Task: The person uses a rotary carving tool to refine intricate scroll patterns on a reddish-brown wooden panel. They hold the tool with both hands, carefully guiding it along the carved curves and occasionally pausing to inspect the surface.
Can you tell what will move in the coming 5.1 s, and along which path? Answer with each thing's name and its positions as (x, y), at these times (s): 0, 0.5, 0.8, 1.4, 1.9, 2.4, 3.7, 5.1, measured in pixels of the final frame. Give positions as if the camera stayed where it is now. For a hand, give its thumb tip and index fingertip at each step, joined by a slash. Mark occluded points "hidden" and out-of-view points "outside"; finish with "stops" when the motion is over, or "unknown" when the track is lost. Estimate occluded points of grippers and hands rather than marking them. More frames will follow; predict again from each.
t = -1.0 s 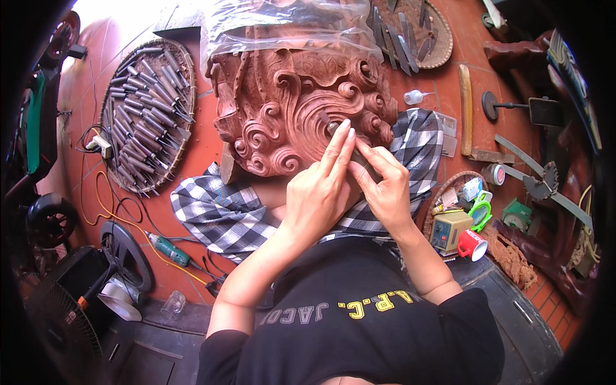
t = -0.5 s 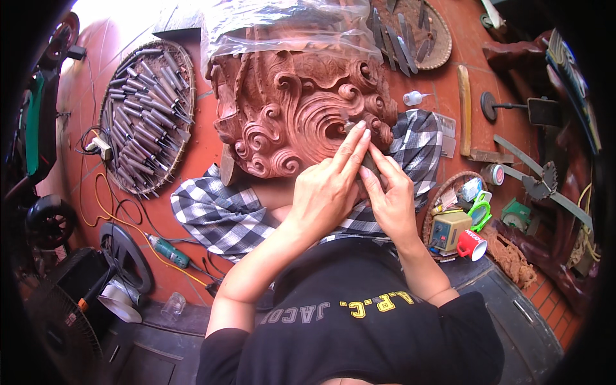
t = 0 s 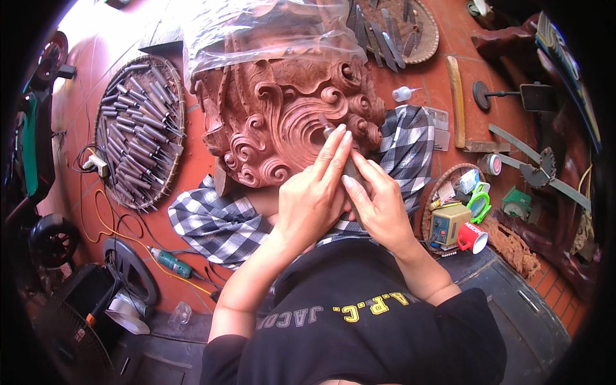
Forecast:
dark gray corded rotary carving tool: (350, 167) (346, 174) (347, 173) (377, 161) (348, 170) (351, 168) (360, 132) (361, 233)
left hand: (337, 184)/(346, 135) (334, 191)/(345, 139) (335, 187)/(345, 138) (358, 177)/(373, 131) (334, 186)/(345, 139) (340, 187)/(346, 140) (347, 173)/(339, 121) (325, 194)/(328, 175)
right hand: (344, 182)/(347, 152) (340, 188)/(345, 158) (342, 187)/(345, 160) (371, 174)/(371, 148) (342, 185)/(345, 157) (343, 182)/(348, 153) (369, 142)/(347, 116) (330, 253)/(331, 213)

